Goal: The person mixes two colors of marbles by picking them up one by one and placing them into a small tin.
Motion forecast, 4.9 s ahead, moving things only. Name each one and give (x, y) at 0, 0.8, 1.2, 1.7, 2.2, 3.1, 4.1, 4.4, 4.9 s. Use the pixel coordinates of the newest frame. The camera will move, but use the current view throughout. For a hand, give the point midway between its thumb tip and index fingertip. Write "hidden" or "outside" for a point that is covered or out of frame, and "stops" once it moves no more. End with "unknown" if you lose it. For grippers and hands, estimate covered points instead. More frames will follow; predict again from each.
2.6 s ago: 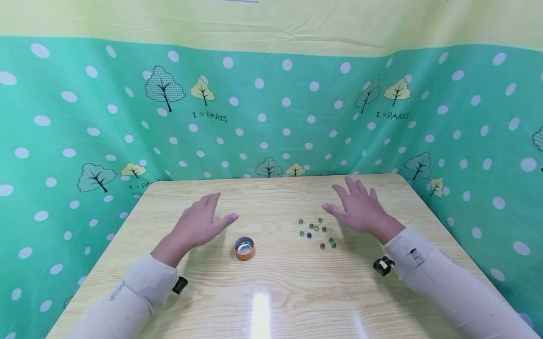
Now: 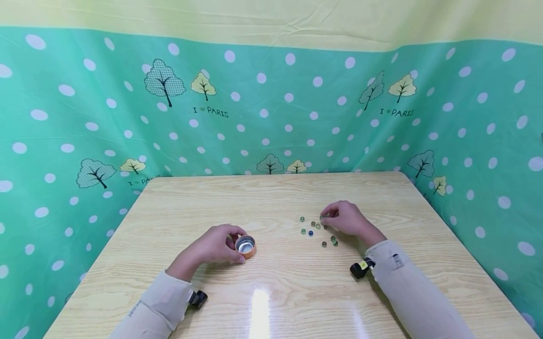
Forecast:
green glass marble: (322, 218) (322, 217) (316, 213) (304, 211) (287, 218) (259, 233) (250, 241) (251, 241) (247, 248)
right hand: (319, 220) (319, 217) (314, 214) (302, 214) (282, 220) (254, 237) (246, 246) stops

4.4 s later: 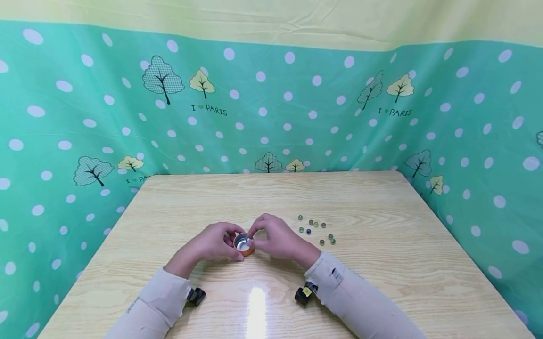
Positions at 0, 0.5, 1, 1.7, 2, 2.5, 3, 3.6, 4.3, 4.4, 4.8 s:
right hand: (245, 244) (245, 243) (252, 233) (272, 223) (286, 218) (303, 217) (317, 220) (319, 225) stops

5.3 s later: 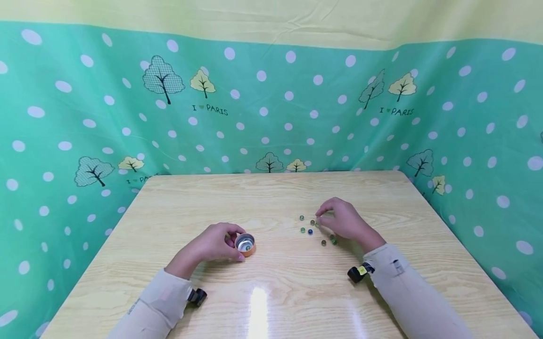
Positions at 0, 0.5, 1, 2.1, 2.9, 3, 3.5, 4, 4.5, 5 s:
brown glass marble: (317, 218) (305, 213) (293, 214) (263, 228) (249, 237) (248, 236) (245, 237) hidden hidden hidden
right hand: (315, 219) (302, 215) (290, 218) (259, 231) (244, 241) (243, 241) (240, 242) (242, 240) (247, 239) (261, 232)

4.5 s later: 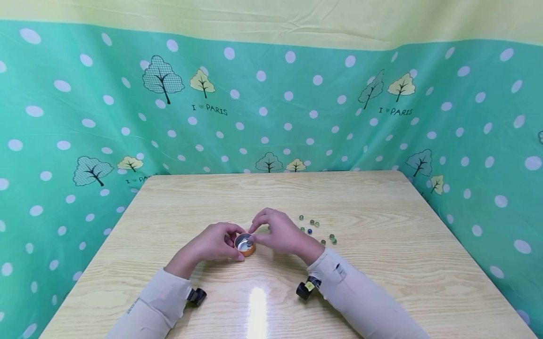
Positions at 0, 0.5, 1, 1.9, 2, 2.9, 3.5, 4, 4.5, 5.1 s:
yellow-green glass marble: (317, 224) (317, 224) (317, 224) (317, 224) (317, 224) (317, 223) (316, 223) (317, 223) (318, 218) (316, 212)
right hand: (247, 239) (261, 232) (279, 223) (314, 214) (317, 215) (316, 224) (315, 226) (315, 226) (317, 221) (315, 215)

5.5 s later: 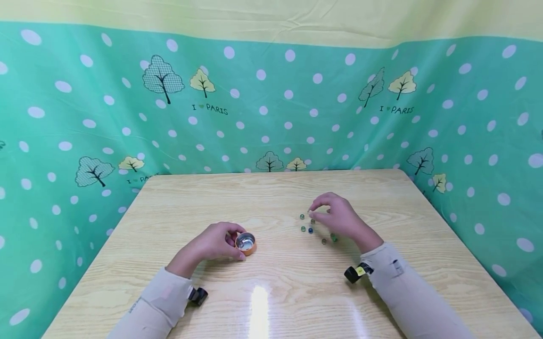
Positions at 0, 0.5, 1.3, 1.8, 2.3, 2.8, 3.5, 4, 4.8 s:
yellow-green glass marble: (310, 212) (296, 213) (274, 218) (261, 224) (253, 231) (250, 237) (248, 244) hidden hidden
right hand: (308, 215) (294, 216) (271, 222) (258, 227) (250, 235) (246, 241) (246, 240) (252, 238) (266, 235)

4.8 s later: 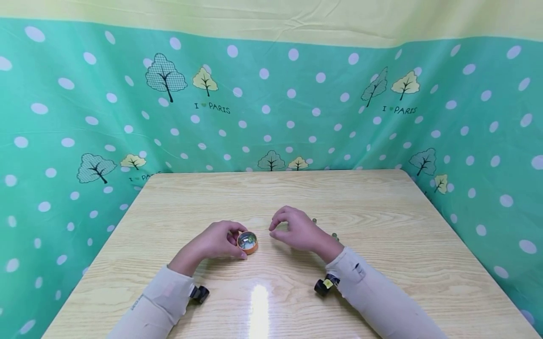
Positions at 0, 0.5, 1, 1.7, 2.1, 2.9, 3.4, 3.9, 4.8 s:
right hand: (267, 235) (283, 230) (297, 219) (307, 217) (309, 220) (310, 223) (310, 222) (310, 221) (306, 214)

